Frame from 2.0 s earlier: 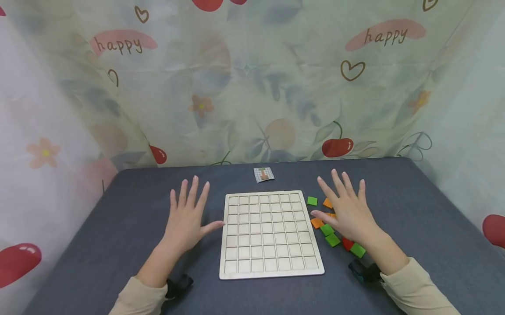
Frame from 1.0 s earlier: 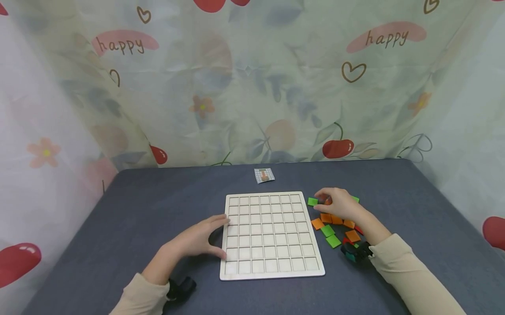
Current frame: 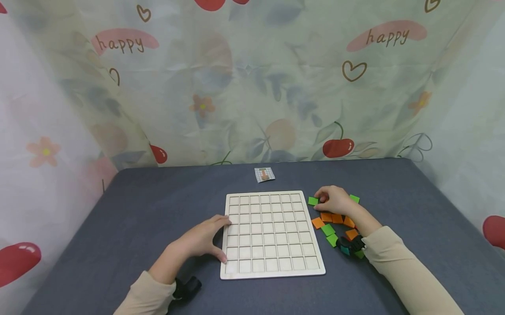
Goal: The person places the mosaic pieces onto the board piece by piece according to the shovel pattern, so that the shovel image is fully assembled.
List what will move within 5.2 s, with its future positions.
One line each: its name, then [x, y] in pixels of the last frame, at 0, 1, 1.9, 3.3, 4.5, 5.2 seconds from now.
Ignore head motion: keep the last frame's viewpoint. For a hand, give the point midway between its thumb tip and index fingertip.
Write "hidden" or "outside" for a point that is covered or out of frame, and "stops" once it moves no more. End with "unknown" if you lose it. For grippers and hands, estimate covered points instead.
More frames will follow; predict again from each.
green square tile: [313, 201] [314, 198] [298, 196] [276, 197] stops
right hand: [312, 201] [313, 198] [298, 195] [276, 195] [319, 192] [336, 208]

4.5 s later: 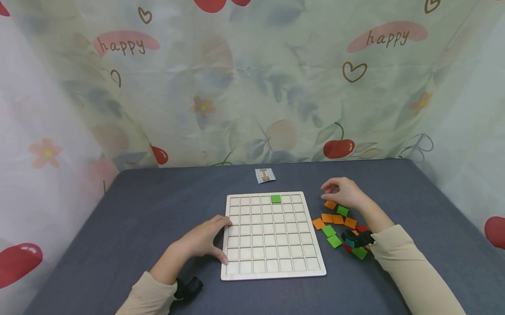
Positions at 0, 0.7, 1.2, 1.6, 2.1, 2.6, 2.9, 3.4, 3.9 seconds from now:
green square tile: [342, 211] [342, 211] [342, 210] [342, 205] [325, 204] [307, 205] [300, 205] [287, 203] [274, 198]
right hand: [319, 193] [337, 209] [337, 210] [336, 206] [320, 203] [304, 205] [297, 205] [285, 202] [272, 198]

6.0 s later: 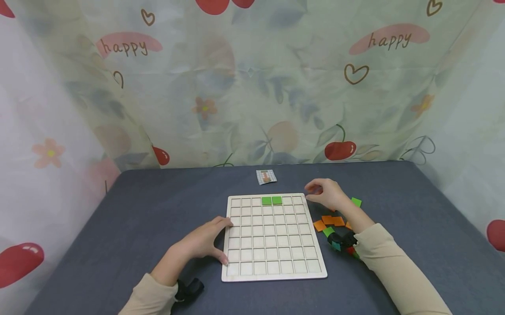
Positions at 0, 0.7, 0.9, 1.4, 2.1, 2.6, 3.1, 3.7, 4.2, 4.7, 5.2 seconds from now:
green square tile: [357, 202] [357, 202] [357, 202] [355, 202] [356, 201] [351, 198] [339, 197] [320, 199] [309, 197] [295, 200] [281, 199]
right hand: [305, 192] [338, 191] [343, 193] [348, 198] [349, 201] [346, 197] [333, 196] [315, 198] [302, 197] [290, 200] [277, 200]

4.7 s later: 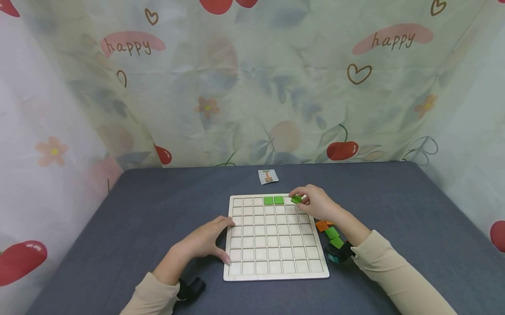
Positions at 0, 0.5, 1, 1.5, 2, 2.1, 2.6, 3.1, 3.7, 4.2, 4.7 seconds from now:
green square tile: [297, 199] [283, 198] [270, 199] [261, 199] stops
right hand: [292, 200] [279, 200] [269, 197] [261, 199] [258, 198] [258, 198] [260, 197] [299, 191] [326, 199] [328, 205] [328, 205]

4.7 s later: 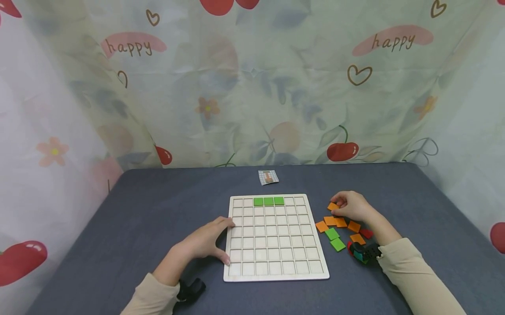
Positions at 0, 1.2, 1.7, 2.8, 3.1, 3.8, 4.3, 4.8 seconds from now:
orange square tile: [333, 207] [317, 205] [306, 206] [276, 208] [271, 209] stops
right hand: [328, 206] [314, 205] [303, 207] [273, 207] [268, 208] [270, 207] [304, 206] [317, 223]

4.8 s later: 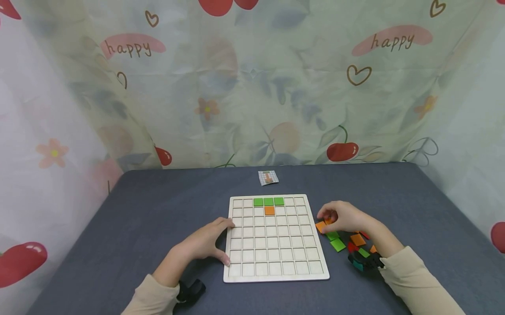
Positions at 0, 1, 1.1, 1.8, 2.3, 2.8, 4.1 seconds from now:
orange square tile: [321, 227] [322, 227] [322, 227] [314, 217] [306, 216] [300, 216] [279, 217]
right hand: [317, 223] [317, 226] [317, 226] [310, 219] [300, 217] [295, 217] [279, 216]

